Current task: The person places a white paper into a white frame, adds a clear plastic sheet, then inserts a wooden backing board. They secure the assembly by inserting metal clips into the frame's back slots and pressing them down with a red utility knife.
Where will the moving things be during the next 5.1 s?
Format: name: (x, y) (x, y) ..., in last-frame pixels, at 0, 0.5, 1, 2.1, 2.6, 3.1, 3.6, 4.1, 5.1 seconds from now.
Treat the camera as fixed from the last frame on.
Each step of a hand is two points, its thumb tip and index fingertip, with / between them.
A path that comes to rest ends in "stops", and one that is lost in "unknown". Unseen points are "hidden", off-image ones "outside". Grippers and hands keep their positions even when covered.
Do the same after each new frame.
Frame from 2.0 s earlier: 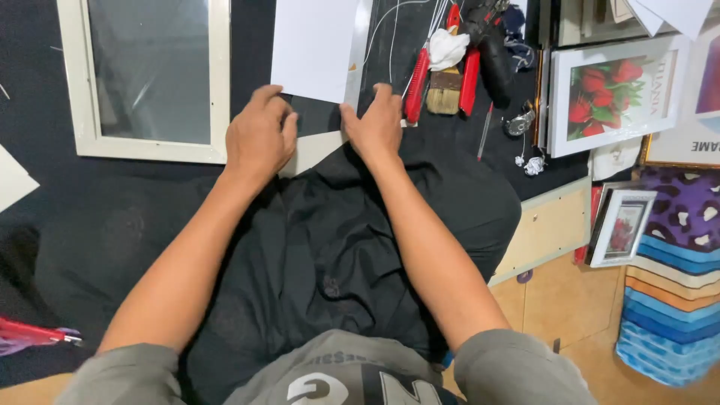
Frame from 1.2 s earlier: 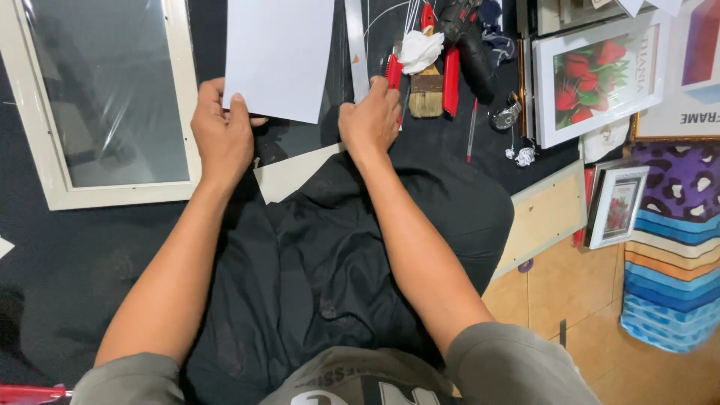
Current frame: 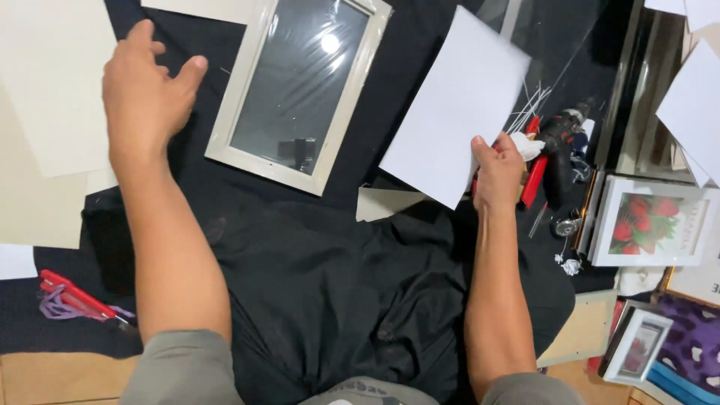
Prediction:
white paper sheet: (456, 107) (303, 108) (289, 88) (288, 114) (285, 116) (283, 120) (292, 99) (294, 88) (297, 76)
left hand: (199, 60)/(148, 28) (208, 69)/(204, 74) (226, 105)/(226, 100) (227, 127)/(225, 140) (223, 123)/(219, 136) (214, 128)/(214, 139) (217, 125)/(222, 132) (240, 105)/(239, 98) (252, 97)/(218, 80)
right hand: (477, 139)/(479, 129) (337, 129)/(345, 112) (322, 115)/(346, 95) (322, 150)/(338, 134) (320, 155)/(338, 138) (318, 157)/(335, 140) (309, 157)/(338, 140) (307, 157)/(323, 146) (275, 162)/(274, 150)

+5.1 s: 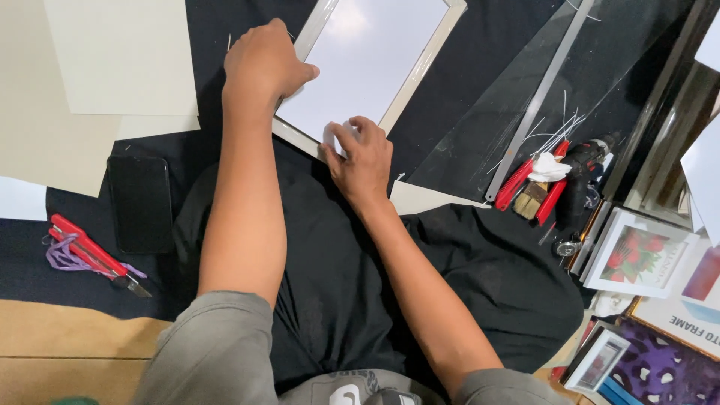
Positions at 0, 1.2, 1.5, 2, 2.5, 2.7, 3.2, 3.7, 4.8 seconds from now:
white paper sheet: (362, 56) (365, 49) (365, 50) (362, 55) (378, 60) (380, 73) (381, 66) stops
off-white picture frame: (362, 58) (362, 58) (362, 58) (362, 53) (378, 60) (377, 71) (380, 65) stops
left hand: (316, 69)/(281, 43) (301, 49)/(271, 31) (311, 53)/(279, 34) (297, 66)/(288, 49) (298, 63)/(299, 58) (310, 52)/(312, 52) (341, 49)/(321, 25) (345, 50)/(326, 30) (357, 59)/(327, 6)
right hand: (326, 142)/(331, 130) (324, 121)/(329, 98) (327, 115)/(335, 83) (441, 4)/outside (438, 24)/(477, 24) (470, 59)/(485, 66) (453, 76)/(479, 60) (384, 107)/(406, 72) (431, 198)/(434, 186)

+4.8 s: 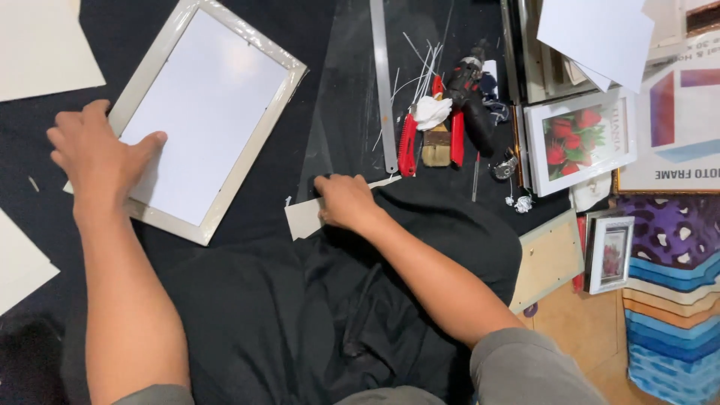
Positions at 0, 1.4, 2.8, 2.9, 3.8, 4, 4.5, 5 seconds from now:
large cream paper sheet: (13, 259) (13, 259) (13, 259) (13, 259) outside outside outside outside
left hand: (160, 133)/(99, 105) (112, 117)/(112, 120) (123, 213)/(121, 225) (121, 214)/(120, 227) (47, 210)/outside (21, 222)/(25, 214) outside (6, 166)/outside
right hand: (326, 208)/(324, 194) (259, 118)/(283, 76) (259, 118)/(282, 80) (258, 120)/(281, 80) (256, 121)/(278, 85) (256, 121)/(277, 85) (258, 118)/(280, 80) (263, 118)/(285, 79)

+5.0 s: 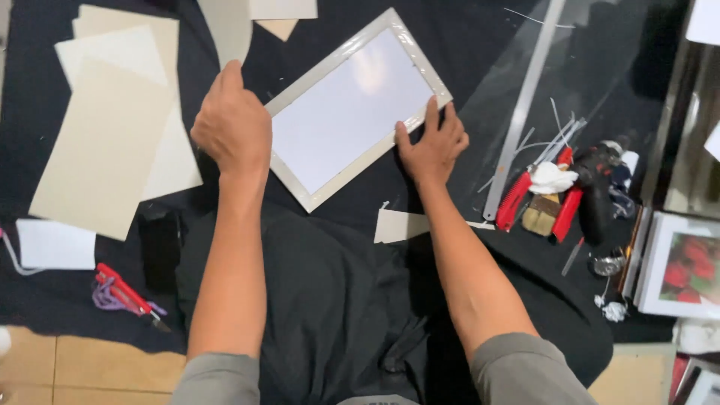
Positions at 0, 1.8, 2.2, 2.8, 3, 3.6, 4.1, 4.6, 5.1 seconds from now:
large cream paper sheet: (228, 20) (185, 86) stops
clear plastic sheet: hidden hidden hidden (573, 141) (515, 172) (443, 136) (389, 133) (337, 104) (333, 106)
left hand: (227, 90)/(234, 66) (281, 57)/(240, 47) (283, 45)/(216, 32) (414, 154)/(402, 113) (430, 192)/(417, 140) (395, 149)/(391, 147) (331, 128)/(326, 131) (274, 122)/(269, 129) (264, 115)/(265, 123)

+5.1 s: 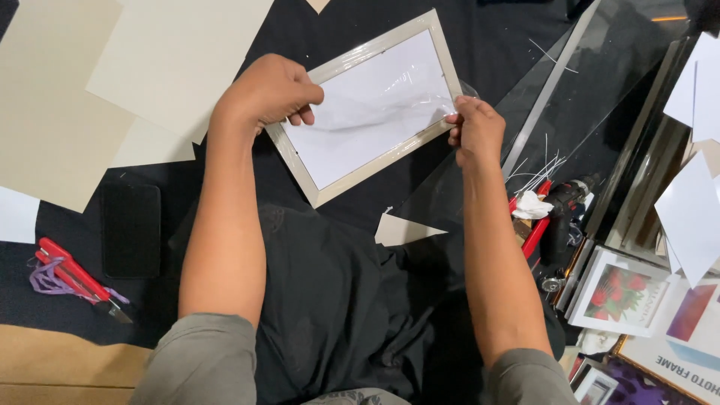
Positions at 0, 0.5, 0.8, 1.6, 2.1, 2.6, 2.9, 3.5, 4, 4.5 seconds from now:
white paper sheet: (364, 108) (364, 108) (364, 108) (367, 87) (364, 93) stops
off-white picture frame: (363, 107) (363, 107) (363, 108) (366, 87) (364, 93) stops
clear plastic sheet: (377, 104) (366, 103) (366, 105) (368, 87) (367, 85) (368, 91) (360, 92) stops
wooden backing board: (318, 4) (318, 4) (318, 4) (318, 4) (318, 4) (318, 4) (318, 4) outside outside outside
left hand: (312, 103)/(311, 111) (293, 84)/(256, 72) (286, 118)/(249, 116) (293, 96)/(268, 95) (301, 92)/(267, 88) (295, 96)/(275, 103) (293, 62)/(250, 65) (301, 58)/(263, 64) (302, 54)/(262, 61) (279, 57)/(247, 53)
right hand: (459, 99)/(456, 101) (441, 111)/(442, 113) (445, 84)/(470, 80) (451, 97)/(462, 89) (454, 93)/(463, 88) (455, 90)/(464, 91) (428, 27)/(433, 38) outside outside outside

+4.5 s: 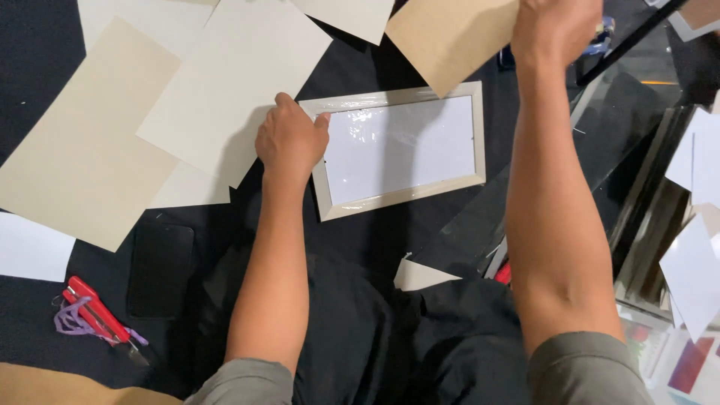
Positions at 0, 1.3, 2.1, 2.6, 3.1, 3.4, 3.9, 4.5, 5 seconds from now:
white paper sheet: (396, 150) (401, 148) (411, 135) (431, 138) (485, 159) (494, 170) (496, 185) (500, 189) (508, 191)
off-white picture frame: (395, 150) (399, 148) (412, 140) (433, 142) (485, 162) (494, 173) (497, 188) (500, 192) (508, 194)
clear plastic sheet: (394, 147) (402, 146) (409, 133) (429, 136) (482, 157) (491, 168) (493, 183) (497, 188) (505, 189)
wooden backing board: (464, 28) (527, 228) stops
left hand: (321, 118)/(289, 111) (384, 199)/(315, 190) (363, 173)/(341, 186) (393, 197)/(371, 206) (444, 223)/(427, 231) (467, 238)/(442, 242) (472, 247)/(447, 252) stops
right hand: (562, 1)/(563, 11) (491, 205)/(498, 183) (482, 219)/(475, 187) (492, 233)/(507, 188) (505, 256)/(514, 220) (501, 266)/(518, 234) (510, 278)/(522, 248) (515, 283)/(524, 255) (526, 285)/(535, 257)

